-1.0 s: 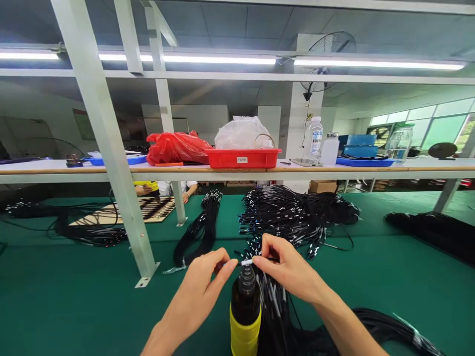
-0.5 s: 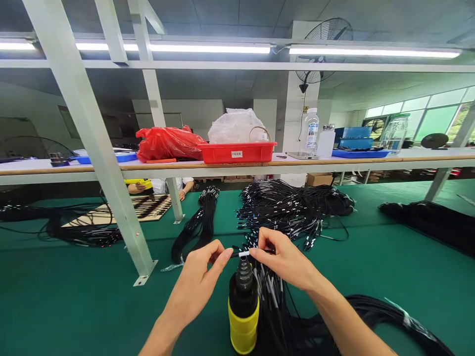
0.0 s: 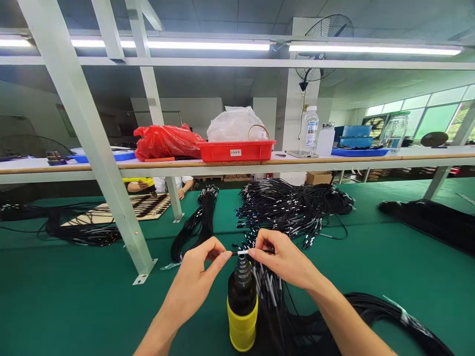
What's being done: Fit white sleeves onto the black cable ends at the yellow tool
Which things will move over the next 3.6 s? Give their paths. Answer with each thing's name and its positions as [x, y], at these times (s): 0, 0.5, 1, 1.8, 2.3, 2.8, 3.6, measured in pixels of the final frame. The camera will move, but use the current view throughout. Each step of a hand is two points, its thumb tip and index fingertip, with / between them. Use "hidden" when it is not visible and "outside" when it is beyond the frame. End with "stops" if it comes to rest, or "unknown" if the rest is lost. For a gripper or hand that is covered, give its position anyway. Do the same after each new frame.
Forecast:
left hand: [231, 248]/[224, 264] [229, 247]/[223, 271] [229, 247]/[223, 271] [230, 249]/[229, 261] [231, 253]/[229, 256] [226, 247]/[216, 272] [229, 250]/[225, 257]
right hand: [251, 250]/[261, 257] [254, 249]/[256, 262] [253, 251]/[255, 263] [254, 251]/[255, 262] [254, 252]/[256, 261] [251, 249]/[256, 270] [251, 254]/[256, 265]

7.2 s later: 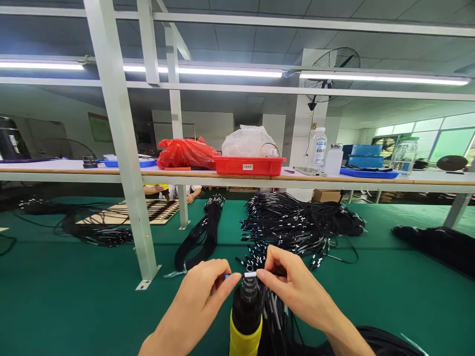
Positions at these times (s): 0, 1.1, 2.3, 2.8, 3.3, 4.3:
black cable with white sleeve: [250, 275] [251, 264] [250, 263] [249, 265] [248, 263] hidden
left hand: [238, 273]/[223, 295] [239, 261]/[236, 275] [237, 262]/[235, 273] [237, 259]/[231, 281] [236, 256]/[230, 278] unknown
right hand: [258, 269]/[272, 279] [262, 263]/[265, 274] [262, 263]/[262, 271] [262, 261]/[263, 277] [262, 261]/[264, 277] [294, 279]/[292, 274]

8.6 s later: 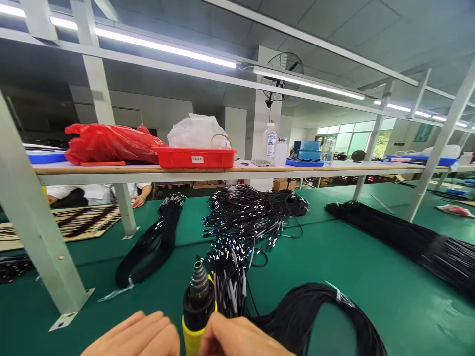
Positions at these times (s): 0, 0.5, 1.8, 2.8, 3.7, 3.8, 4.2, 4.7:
black cable with white sleeve: hidden [194, 291] [198, 265] stops

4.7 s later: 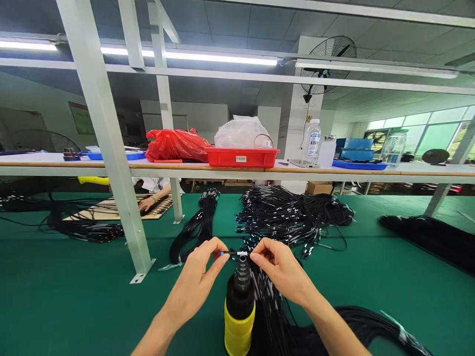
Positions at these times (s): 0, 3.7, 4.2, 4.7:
left hand: [229, 252]/[227, 263] [220, 348]/outside unknown
right hand: [252, 253]/[255, 263] [257, 349]/outside [258, 345]/outside [259, 347]/outside

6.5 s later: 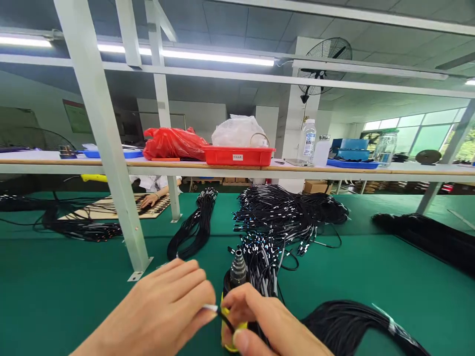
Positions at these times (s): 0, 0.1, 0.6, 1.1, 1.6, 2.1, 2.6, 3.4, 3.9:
black cable with white sleeve: [211, 309] [227, 294] [239, 261] [238, 252] stops
left hand: [221, 306]/[212, 323] [228, 293]/[222, 305] [223, 263]/[215, 275] [225, 243]/[214, 268] [229, 242]/[217, 266] [229, 245]/[221, 260] [229, 242]/[222, 263] [229, 242]/[222, 264] [227, 247]/[225, 254]
right hand: [236, 339]/[228, 320] [243, 306]/[242, 311] [249, 255]/[260, 268] [246, 247]/[257, 257] [248, 246]/[258, 256] [249, 247]/[250, 263] [248, 248]/[250, 261] [250, 248]/[249, 260] [251, 250]/[250, 257]

